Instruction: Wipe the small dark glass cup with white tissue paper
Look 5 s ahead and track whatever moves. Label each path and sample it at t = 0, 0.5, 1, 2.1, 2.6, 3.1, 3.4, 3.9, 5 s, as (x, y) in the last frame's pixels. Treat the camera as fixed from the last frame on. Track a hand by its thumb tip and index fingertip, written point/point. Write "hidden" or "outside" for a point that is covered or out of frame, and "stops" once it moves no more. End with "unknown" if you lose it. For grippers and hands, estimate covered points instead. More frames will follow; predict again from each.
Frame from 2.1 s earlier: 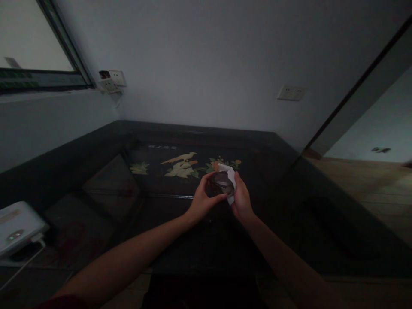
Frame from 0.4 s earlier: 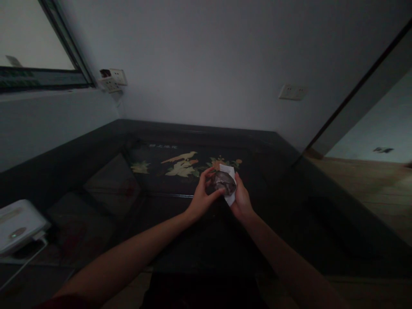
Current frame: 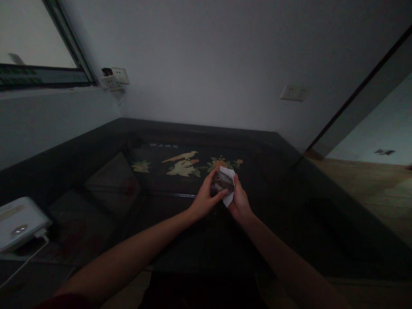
left hand: (227, 191)/(219, 169) (229, 197)/(217, 170) (227, 195)/(217, 169) (232, 200)/(222, 174) (228, 194)/(218, 170) (232, 200)/(222, 174) stops

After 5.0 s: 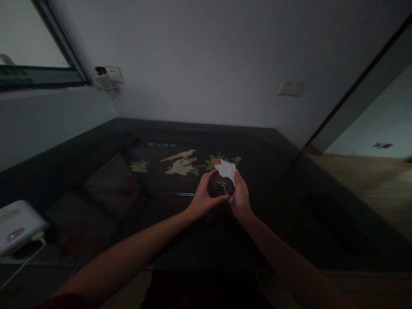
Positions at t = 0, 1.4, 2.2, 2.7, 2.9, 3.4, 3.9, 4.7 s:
small dark glass cup: (220, 185) (213, 180) (214, 181) (214, 182) (218, 185) (212, 181) (222, 184) (214, 183)
white tissue paper: (228, 173) (223, 178) (223, 176) (222, 178) (224, 174) (223, 176) (229, 168) (225, 178)
right hand: (235, 171)/(226, 169) (229, 177)/(225, 168) (228, 176)/(223, 169) (226, 174)/(220, 171) (232, 170)/(223, 168) (229, 176)/(225, 167) (236, 168)/(226, 167) (238, 170)/(224, 165)

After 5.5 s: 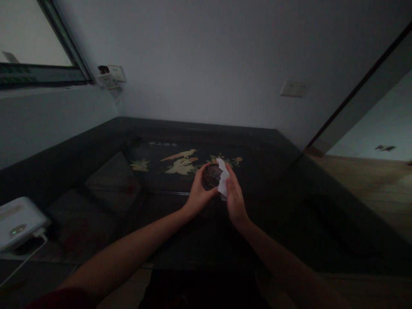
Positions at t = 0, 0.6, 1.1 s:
left hand: (222, 187)/(211, 165) (225, 190)/(214, 165) (228, 194)/(217, 166)

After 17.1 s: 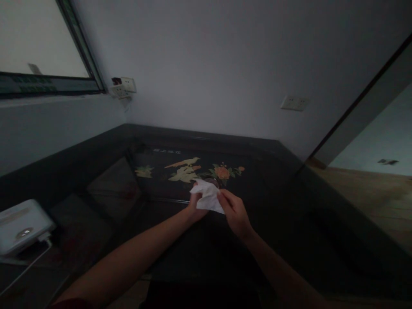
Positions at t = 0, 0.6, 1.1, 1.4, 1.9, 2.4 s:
small dark glass cup: (210, 190) (219, 189) (227, 183) (238, 175) (253, 187) (251, 190)
white tissue paper: (209, 196) (247, 188) (239, 202) (246, 205) (257, 214) (256, 214)
right hand: (217, 193)/(210, 196) (251, 185)/(244, 185) (242, 195)/(240, 191) (253, 198)/(247, 201) (266, 204)/(260, 205) (266, 207)/(262, 197)

